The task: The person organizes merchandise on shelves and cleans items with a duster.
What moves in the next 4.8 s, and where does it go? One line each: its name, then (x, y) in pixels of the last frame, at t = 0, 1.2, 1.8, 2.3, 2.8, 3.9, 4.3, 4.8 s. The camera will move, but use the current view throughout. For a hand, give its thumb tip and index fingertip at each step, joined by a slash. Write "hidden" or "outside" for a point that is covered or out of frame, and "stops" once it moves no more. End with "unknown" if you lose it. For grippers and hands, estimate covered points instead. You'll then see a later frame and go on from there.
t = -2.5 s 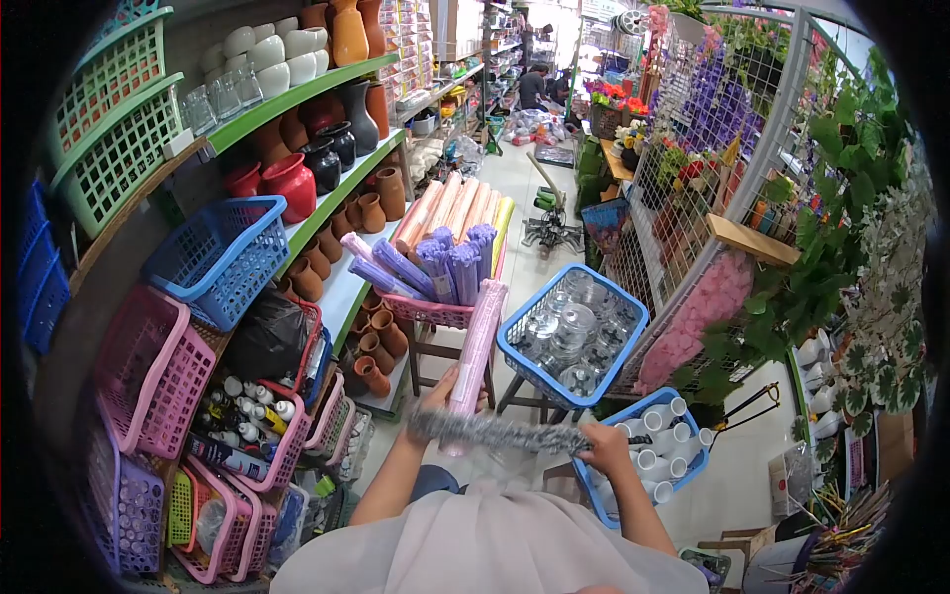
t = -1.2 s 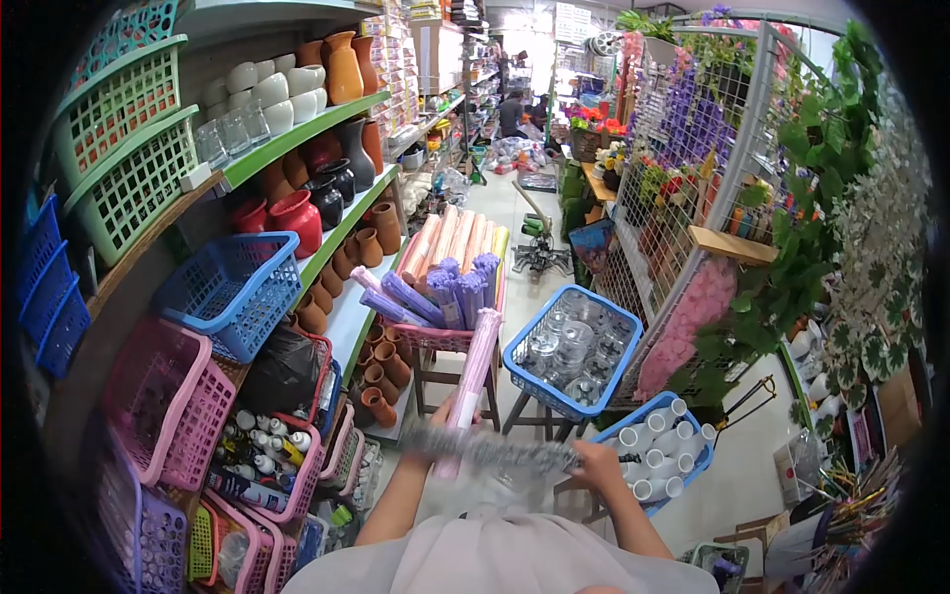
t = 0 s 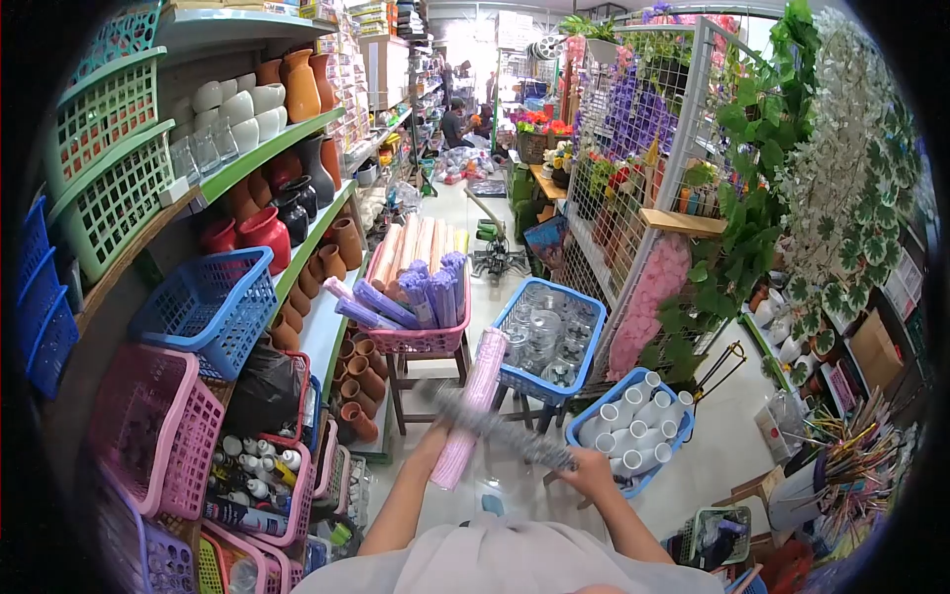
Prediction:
gray fluffy duster: (520, 438) (536, 344) (535, 349) stops
pink wrapped bundle: (469, 408) (463, 344) (470, 340) (420, 382) (278, 558) (96, 500) (118, 519) (117, 526)
left hand: (455, 405)/(464, 394) (458, 348)/(455, 336) (470, 347)/(460, 333) (426, 401)/(404, 378) (309, 583)/(277, 564) unknown
right hand: (553, 472)/(562, 456) (553, 364)/(559, 344) (548, 372)/(557, 351) (464, 397)/(464, 392) outside/(330, 581) (100, 506)/(83, 477) (131, 543)/(111, 511) (121, 538)/(120, 523)

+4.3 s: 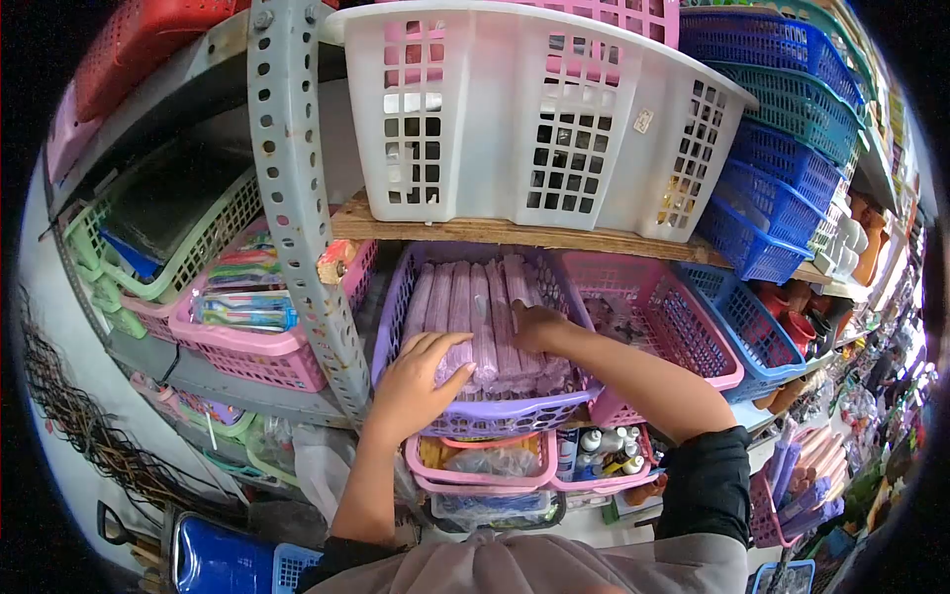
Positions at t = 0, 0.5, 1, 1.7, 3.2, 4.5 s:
left hand: (472, 369)/(466, 338) (473, 384)/(471, 349) (468, 377)/(464, 346) (472, 378)/(466, 345) (723, 553)/(733, 544) (779, 463)/(786, 460)
right hand: (509, 341)/(523, 305) (514, 331)/(522, 323) (504, 287)/(505, 248) (503, 298)/(505, 280) outside/(726, 593) (768, 486)/(772, 476)

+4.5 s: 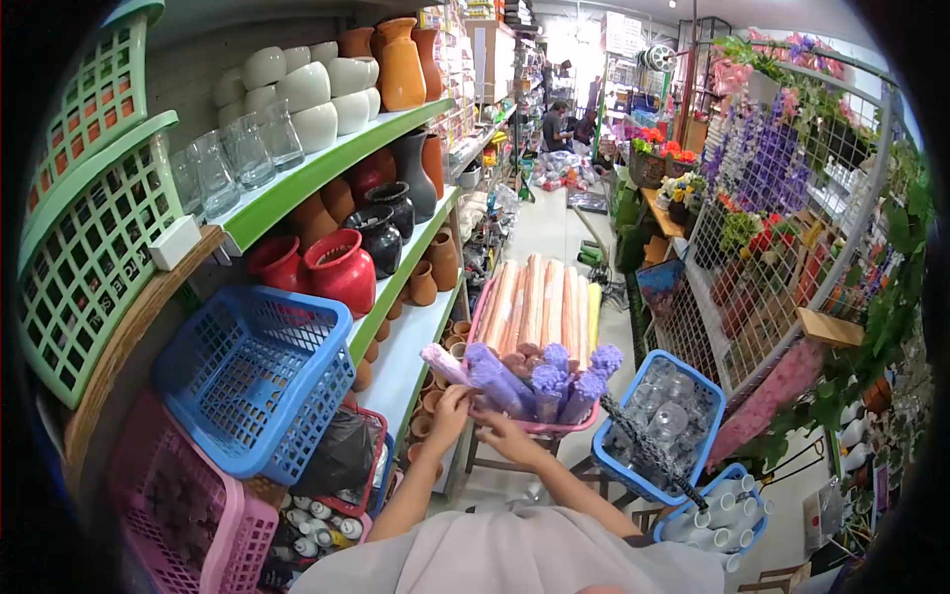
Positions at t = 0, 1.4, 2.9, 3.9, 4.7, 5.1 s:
gray fluffy duster: (650, 448) (650, 448) (625, 514) (652, 475) (622, 516) (606, 527)
pink wrapped bundle: (459, 374) (448, 379) (637, 491) (612, 498) (606, 508) (600, 506)
left hand: (464, 398)/(471, 386) (450, 394)/(446, 356) (608, 473)/(629, 475) (591, 476)/(606, 474) (576, 491)/(593, 497) (568, 489)/(590, 497)
right hand: (479, 433)/(474, 415) (618, 464)/(613, 461) (674, 531)/(680, 509) (677, 514)/(687, 503) (661, 537)/(674, 521) (648, 543)/(658, 526)

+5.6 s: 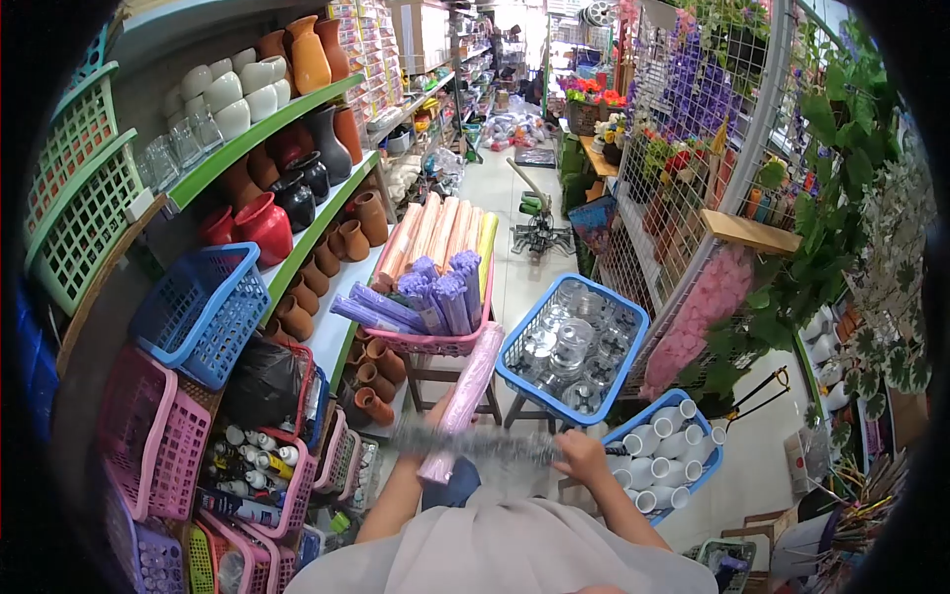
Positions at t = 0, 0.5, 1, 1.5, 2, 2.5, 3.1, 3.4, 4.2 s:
gray fluffy duster: (496, 444) (550, 384) (561, 372) (524, 431) (517, 458) (566, 367) (553, 372) stops
pink wrapped bundle: (463, 402) (472, 408) (485, 398) (489, 394) (500, 387) (482, 395) (425, 407) (318, 443) (161, 591)
left hand: (450, 392)/(473, 402) (464, 389)/(487, 396) (474, 382)/(495, 391) (472, 378)/(499, 395) (486, 376)/(514, 389) (469, 385)/(494, 394) (427, 419)/(419, 399) (332, 464)/(322, 438) unknown
right hand: (551, 463)/(555, 446) (577, 432)/(586, 422) (587, 433)/(596, 419) (574, 448)/(583, 429) (575, 464)/(575, 442) (577, 390)/(590, 378) (473, 419)/(472, 415) (382, 498)/(365, 479) outside/(215, 587)

